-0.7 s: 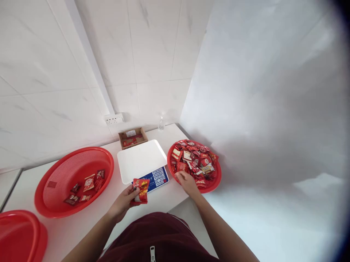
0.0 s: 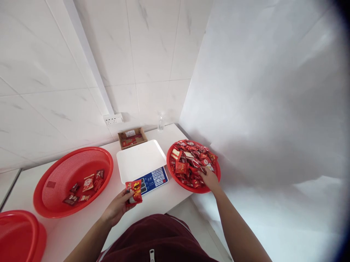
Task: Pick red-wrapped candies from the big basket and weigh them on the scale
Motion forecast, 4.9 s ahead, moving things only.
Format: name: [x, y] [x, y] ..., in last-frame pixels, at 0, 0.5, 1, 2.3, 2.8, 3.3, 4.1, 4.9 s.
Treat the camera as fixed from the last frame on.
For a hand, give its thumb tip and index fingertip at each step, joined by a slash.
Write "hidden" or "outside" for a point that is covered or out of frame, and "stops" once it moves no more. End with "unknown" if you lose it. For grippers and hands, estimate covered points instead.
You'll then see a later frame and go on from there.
red and yellow candy packet: [134, 192] [131, 180] [126, 167] stops
red candy packet with round white logo: hidden [206, 167] [203, 165] [137, 164] stops
left hand: [135, 190]/[136, 188] [133, 182]/[132, 178] [128, 178]/[122, 170] [134, 192]/[130, 184] [134, 192]/[130, 186] [133, 193]/[130, 187] [148, 191]/[147, 184] [136, 174]/[134, 172]
right hand: [199, 170]/[199, 167] [204, 168]/[201, 165] [201, 168]/[200, 168] [196, 173]/[197, 170] [198, 170]/[200, 169] [201, 171]/[202, 165] [183, 167]/[183, 169] [167, 180]/[166, 181]

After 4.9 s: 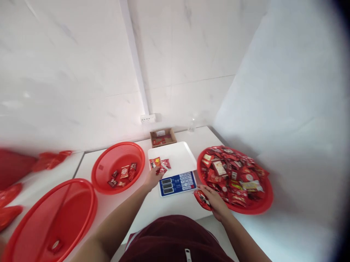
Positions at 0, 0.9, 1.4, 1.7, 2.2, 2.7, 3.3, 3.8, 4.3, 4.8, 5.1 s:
red candy packet with round white logo: [161, 170] [161, 191] [160, 191] [157, 193] [159, 193] [160, 192] [159, 193] [165, 191] [166, 195] [147, 200] [141, 200]
red candy packet with white label: hidden [230, 176] [186, 165] [173, 167] stops
small orange-red candy: hidden hidden hidden hidden hidden hidden hidden hidden [234, 176] [227, 171] [166, 174]
left hand: [166, 172]/[163, 169] [164, 190]/[162, 189] [164, 189]/[161, 189] [160, 191]/[158, 190] [162, 190]/[159, 190] [163, 191]/[160, 190] [162, 190]/[159, 191] [168, 188]/[165, 189] [169, 191]/[165, 193] [150, 198]/[149, 197] [143, 198]/[142, 198]
right hand: [199, 185]/[196, 186] [232, 175]/[233, 174] [184, 165]/[185, 164] [213, 157]/[212, 152] [229, 178]/[226, 175] [241, 171]/[240, 166] [228, 164]/[227, 162] [249, 163]/[249, 164] [233, 178]/[233, 177] [229, 171]/[233, 169] [170, 172]/[170, 170]

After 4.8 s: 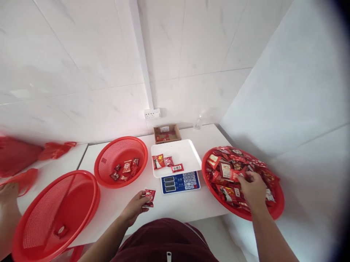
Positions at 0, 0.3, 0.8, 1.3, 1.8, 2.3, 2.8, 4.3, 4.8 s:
red plastic colander basket: [121, 162] [121, 162] [121, 162] [121, 162] [121, 162] [121, 162] [121, 162] [101, 203] [75, 226]
red plastic colander basket: [56, 216] [56, 216] [56, 216] [56, 216] [56, 216] [56, 216] [56, 216] [63, 171] [102, 154]
red candy packet with round white logo: [149, 198] [146, 196] [143, 196] [144, 197] [143, 196] [149, 198] [160, 198] [173, 166] [173, 166]
small orange-red candy: [236, 175] [170, 173] [160, 168] stops
left hand: [152, 197]/[150, 195] [145, 196]/[144, 195] [138, 198]/[138, 196] [139, 197]/[139, 196] [139, 197]/[139, 196] [145, 194]/[145, 197] [158, 204]/[158, 196] [85, 182]/[90, 166] [92, 182]/[105, 171]
right hand: [238, 175]/[242, 173] [173, 171]/[173, 168] [164, 159]/[165, 153] [171, 168]/[171, 160] [160, 169]/[160, 159] [210, 186]/[211, 180] [190, 188]/[191, 182] [220, 189]/[227, 182] unknown

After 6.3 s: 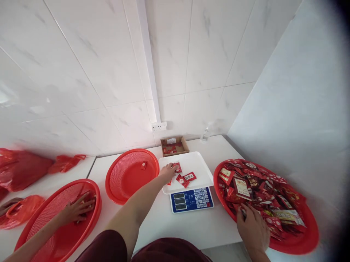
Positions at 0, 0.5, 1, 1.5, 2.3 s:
red and yellow candy packet: [169, 169] [156, 174] [142, 180] stops
red candy packet with round white logo: [182, 180] [182, 180] [182, 180] [182, 180] [179, 174]
left hand: [175, 173]/[178, 168] [155, 167]/[156, 164] [193, 183]/[187, 164] [186, 169]/[184, 168] [171, 176]/[171, 166]

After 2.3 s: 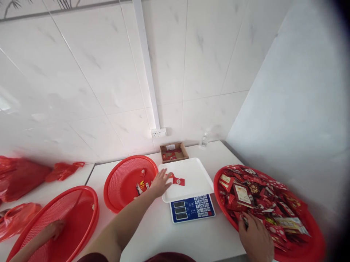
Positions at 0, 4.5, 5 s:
red plastic colander basket: [56, 227] [112, 217] [122, 210]
red and yellow candy packet: hidden [242, 207] [185, 177]
left hand: [171, 182]/[171, 173] [145, 212]/[139, 199] unknown
right hand: [241, 219]/[243, 214] [244, 210]/[239, 202] [254, 203]/[258, 194]

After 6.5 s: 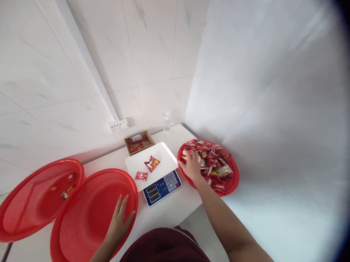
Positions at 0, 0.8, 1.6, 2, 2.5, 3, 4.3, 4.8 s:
red plastic colander basket: [94, 217] [70, 224] [75, 216] stops
orange-red candy packet: hidden hidden hidden hidden hidden [201, 171] [167, 171] [152, 175]
left hand: [132, 210]/[127, 196] [116, 217]/[115, 198] [121, 214]/[117, 199] [121, 212]/[118, 199] [121, 211]/[119, 199] [121, 211]/[119, 200] [153, 175]/[153, 163] [129, 176]/[132, 172]
right hand: [179, 162]/[184, 152] [201, 155]/[204, 150] [199, 165]/[194, 159] [196, 164]/[194, 159] [203, 158]/[204, 161] [201, 167]/[200, 167] [167, 167]/[170, 170] unknown

